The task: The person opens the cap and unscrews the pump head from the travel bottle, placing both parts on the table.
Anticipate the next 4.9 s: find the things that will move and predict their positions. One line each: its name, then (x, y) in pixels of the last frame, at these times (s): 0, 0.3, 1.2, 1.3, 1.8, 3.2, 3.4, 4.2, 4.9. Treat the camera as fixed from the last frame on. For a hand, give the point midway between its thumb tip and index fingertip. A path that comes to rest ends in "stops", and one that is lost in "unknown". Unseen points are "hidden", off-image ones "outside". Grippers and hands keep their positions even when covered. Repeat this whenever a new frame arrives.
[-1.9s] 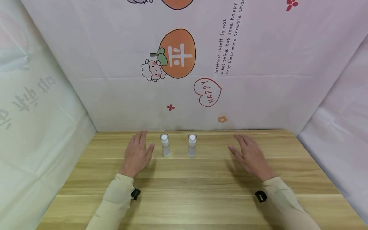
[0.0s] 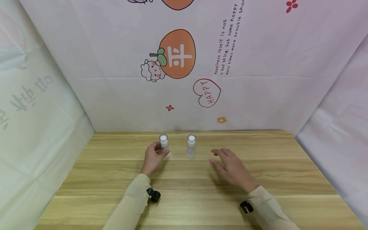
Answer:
clear travel bottle body: (164, 149) (167, 149) (176, 153) (178, 154) (183, 158) (189, 159) stops
clear plastic cap: (163, 139) (167, 139) (187, 147) (190, 148) (199, 156) (203, 157) stops
white pump head: (164, 141) (167, 142) (184, 148) (187, 150) (195, 156) (200, 157) stops
left hand: (170, 147) (172, 147) (185, 153) (186, 154) (192, 158) (195, 159) stops
right hand: (215, 156) (213, 156) (205, 156) (204, 156) (201, 157) (201, 159) (202, 159) stops

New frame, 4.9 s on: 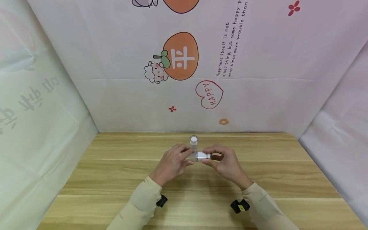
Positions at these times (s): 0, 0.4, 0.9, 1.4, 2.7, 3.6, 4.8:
clear travel bottle body: (192, 157) (193, 159) (192, 160) (189, 159) (185, 162) (187, 164) (189, 162)
clear plastic cap: (206, 156) (206, 158) (206, 158) (206, 157) (219, 156) (235, 152) (241, 149)
left hand: (198, 157) (199, 159) (198, 160) (197, 160) (194, 164) (195, 165) (197, 163)
right hand: (206, 158) (206, 158) (206, 160) (205, 160) (219, 155) (234, 152) (242, 148)

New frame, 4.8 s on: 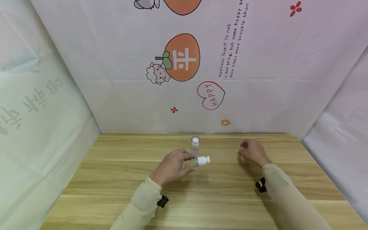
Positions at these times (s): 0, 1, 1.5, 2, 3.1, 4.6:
right hand: (244, 149) (245, 150) (244, 150) (242, 146) (212, 160) (206, 158)

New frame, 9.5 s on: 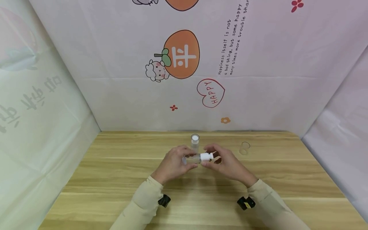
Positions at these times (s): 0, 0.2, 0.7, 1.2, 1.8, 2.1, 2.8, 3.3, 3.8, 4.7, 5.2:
clear travel bottle body: (192, 159) (192, 159) (193, 159) (193, 160) (193, 160) (193, 160) (188, 160) (186, 159) (184, 158) (181, 156) (177, 152)
white pump head: (206, 157) (207, 157) (207, 157) (207, 158) (208, 157) (209, 158) (215, 156) (220, 154) (225, 156) stops
left hand: (201, 160) (201, 160) (201, 160) (201, 161) (201, 161) (201, 161) (196, 161) (194, 160) (192, 158) (190, 156) (185, 151)
right hand: (206, 157) (207, 158) (207, 157) (206, 157) (207, 159) (207, 159) (213, 156) (219, 154) (225, 157) stops

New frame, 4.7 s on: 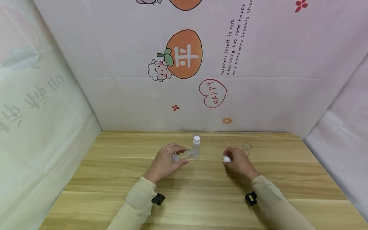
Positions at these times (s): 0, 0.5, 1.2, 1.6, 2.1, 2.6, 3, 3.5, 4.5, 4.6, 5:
clear travel bottle body: (183, 156) (178, 152) (162, 145) (155, 145) (147, 146) (143, 146) stops
left hand: (191, 156) (187, 151) (169, 145) (161, 145) (153, 144) (148, 144) (146, 144) (146, 141) (177, 143) (181, 145) (192, 148)
right hand: (228, 159) (227, 157) (224, 156) (219, 160) (218, 163) (217, 163) (217, 164) (217, 165) (217, 171) (217, 172) (215, 174)

